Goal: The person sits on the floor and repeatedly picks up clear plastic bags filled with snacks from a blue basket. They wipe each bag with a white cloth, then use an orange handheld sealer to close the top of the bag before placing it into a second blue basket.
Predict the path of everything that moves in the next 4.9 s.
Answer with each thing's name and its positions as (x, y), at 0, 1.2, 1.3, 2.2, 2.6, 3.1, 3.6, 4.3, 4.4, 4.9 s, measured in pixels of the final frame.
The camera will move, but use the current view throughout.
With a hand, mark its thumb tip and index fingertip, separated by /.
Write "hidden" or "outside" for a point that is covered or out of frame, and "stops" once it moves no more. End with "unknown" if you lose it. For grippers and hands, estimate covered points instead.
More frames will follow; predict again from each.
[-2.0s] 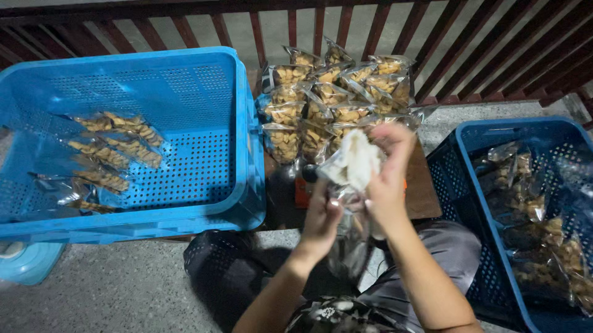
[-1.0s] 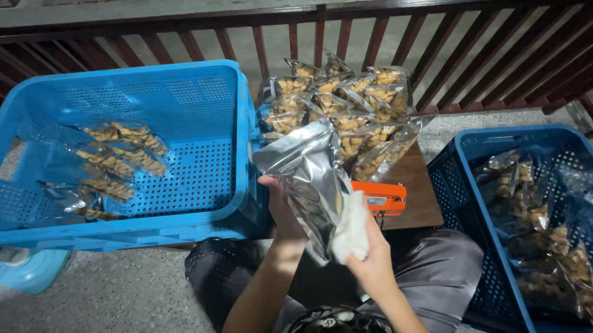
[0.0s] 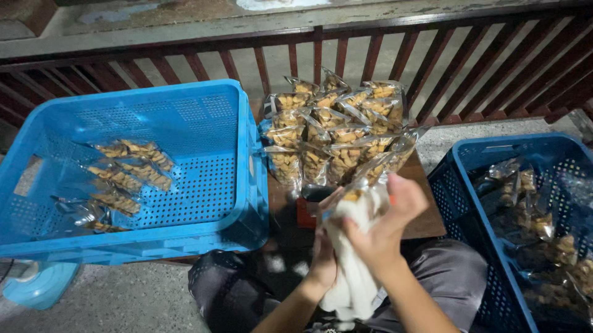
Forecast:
white cloth: (352, 254) (326, 246) (339, 223) (322, 200) (322, 204) (268, 178) (235, 169) (310, 205) (334, 219) (373, 255)
clear snack bag: (350, 205) (288, 173) (300, 157) (299, 170) (300, 177) stops
clear snack bag: (150, 175) (150, 175) (150, 175) (150, 175) (150, 175) (150, 175) (144, 174) (166, 213) (257, 277) (335, 281)
left hand: (321, 234)/(340, 190) (276, 170)/(268, 144) (285, 161)/(282, 131) (285, 166)/(276, 151) (312, 194)/(305, 187) (181, 139)/(181, 140) (119, 156)/(121, 157) (24, 187)/(12, 189) (217, 215)/(212, 207) (318, 230)/(323, 229)
right hand: (345, 209)/(386, 181) (339, 236)/(338, 211) (343, 213)/(340, 187) (313, 168)/(325, 169) (335, 175)/(326, 174) (241, 175)/(231, 159) (213, 173)/(207, 165) (287, 197)/(279, 185) (313, 220)/(305, 209) (374, 244)/(367, 232)

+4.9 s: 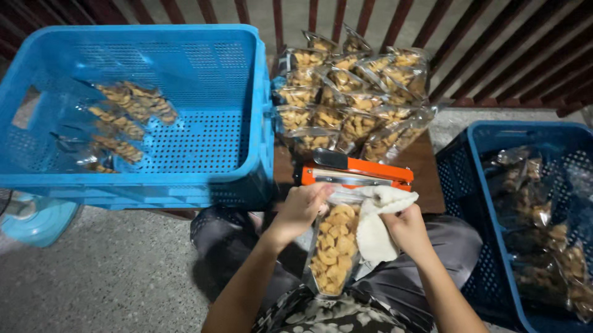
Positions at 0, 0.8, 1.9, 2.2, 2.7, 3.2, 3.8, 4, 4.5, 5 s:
white cloth: (378, 222) (392, 217) (364, 186) (352, 181) (382, 163) (346, 176) (348, 153) (376, 147) (333, 140) (312, 155)
clear snack bag: (335, 245) (331, 267) (329, 219) (324, 227) (320, 216) (307, 213) (304, 186) (324, 150) (310, 123) (291, 105)
left hand: (329, 193)/(333, 192) (343, 207)/(340, 193) (322, 157)/(338, 162) (333, 159)/(337, 159) (317, 155)/(316, 161) (321, 143)/(326, 140) (301, 112)/(307, 119) (280, 86)/(296, 92) (319, 126)/(315, 102) (294, 116)/(292, 99)
right hand: (380, 212)/(375, 200) (378, 247)/(378, 216) (372, 184)/(366, 156) (358, 182)/(349, 160) (396, 161)/(387, 152) (354, 164)/(348, 141) (355, 142)/(354, 133) (347, 157)/(342, 149) (334, 129)/(328, 109) (301, 151)/(328, 110)

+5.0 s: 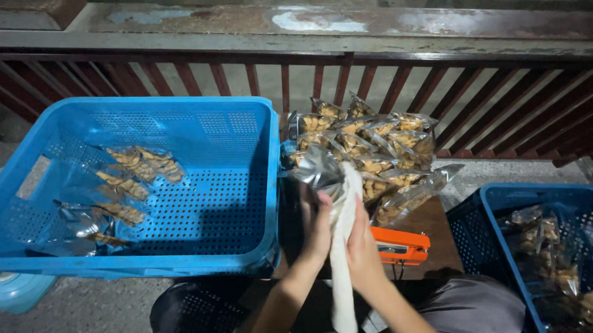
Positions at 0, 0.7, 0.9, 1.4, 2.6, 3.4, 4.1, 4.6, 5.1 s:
white cloth: (345, 236) (376, 233) (351, 238) (355, 212) (354, 240) (344, 240) (216, 149) (183, 165) (170, 157)
clear snack bag: (322, 185) (339, 185) (336, 184) (343, 180) (309, 204) (306, 194) stops
clear snack bag: (163, 165) (163, 165) (163, 165) (163, 165) (163, 165) (163, 165) (163, 165) (176, 160) (184, 154)
left hand: (326, 196)/(319, 174) (310, 176)/(317, 165) (301, 181)/(316, 160) (333, 193)/(329, 155) (318, 204)/(293, 192) (319, 224)/(312, 214) (122, 100)/(110, 104) (114, 135)/(114, 134) (120, 121)/(124, 111)
right hand: (332, 230)/(359, 191) (385, 236)/(385, 212) (362, 253)/(362, 224) (338, 218)/(354, 193) (331, 208)/(333, 204) (338, 210)/(336, 204) (186, 99)/(178, 83) (149, 158)/(156, 133) (150, 123)/(152, 121)

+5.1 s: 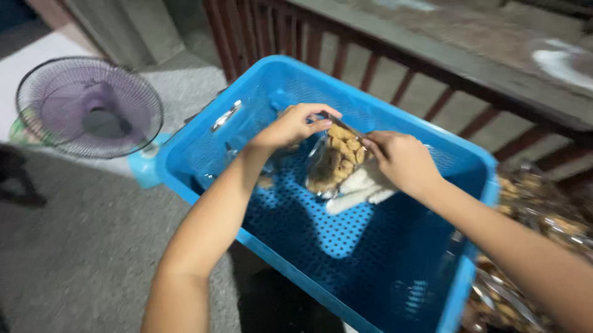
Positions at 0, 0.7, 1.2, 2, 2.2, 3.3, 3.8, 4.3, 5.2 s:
white cloth: (363, 190) outside outside outside outside outside outside outside outside
clear snack bag: (335, 159) outside outside outside outside outside outside outside outside
left hand: (331, 124)/(338, 115) outside outside outside outside outside outside outside outside
right hand: (367, 146)/(365, 141) outside outside outside outside outside outside outside outside

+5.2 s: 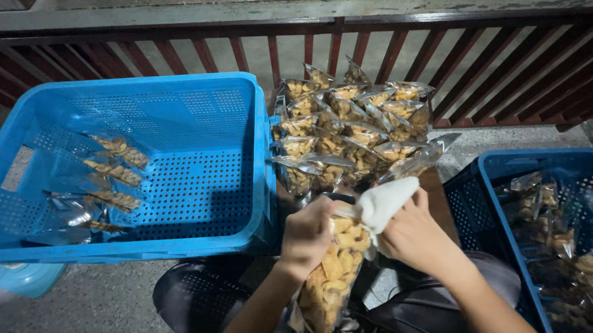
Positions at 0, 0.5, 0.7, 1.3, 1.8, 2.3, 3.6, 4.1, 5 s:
white cloth: (385, 205) (387, 205) (397, 222) (339, 239) (346, 197) (349, 178) (386, 225) (350, 191) (473, 219)
clear snack bag: (334, 268) (328, 258) (342, 245) (322, 197) (322, 202) (332, 196) (322, 184) (317, 177) (411, 168)
left hand: (331, 209)/(333, 209) (327, 199)/(330, 194) (320, 179)/(327, 177) (310, 184)/(328, 178) (321, 215)/(314, 186) (341, 221)/(323, 186) (295, 167)/(300, 154) (299, 188)/(313, 167) (395, 151)/(409, 139)
right hand: (377, 238)/(365, 214) (388, 227)/(382, 211) (390, 223)/(383, 229) (336, 277)/(327, 264) (323, 222)/(327, 204) (354, 175)/(344, 173) (354, 243)/(357, 223) (323, 209)/(334, 184) (472, 207)/(479, 199)

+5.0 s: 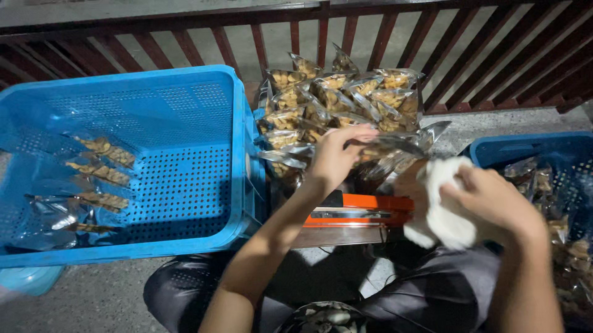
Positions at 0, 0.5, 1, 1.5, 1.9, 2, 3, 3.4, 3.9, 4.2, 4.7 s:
white cloth: (447, 203) (390, 189) (367, 184) (302, 173) (102, 145) (83, 164) (38, 163) (296, 211) (401, 269) (422, 248) (375, 248)
clear snack bag: (380, 157) (352, 166) (337, 164) hidden hidden hidden hidden hidden (335, 176) stops
clear snack bag: (102, 200) (102, 200) (102, 200) (102, 200) (98, 196) (96, 194) (77, 177) (287, 224) (334, 271) (333, 278) (334, 278)
left hand: (364, 140)/(377, 128) (336, 160)/(344, 146) (322, 159)/(326, 154) (274, 201)/(277, 182) (52, 186)/(61, 174) (32, 212)/(33, 201) outside (204, 206)/(203, 188) (331, 205)/(331, 220) (338, 218)/(337, 217) (344, 219)/(336, 215)
right hand: (445, 192)/(453, 184) (388, 177)/(380, 150) (372, 174)/(375, 153) (249, 157)/(235, 146) (62, 163)/(65, 169) (57, 177)/(64, 181) (76, 182)/(28, 159) (275, 205)/(287, 167) (368, 270)/(359, 228) (379, 237)/(382, 211) (361, 232)/(359, 218)

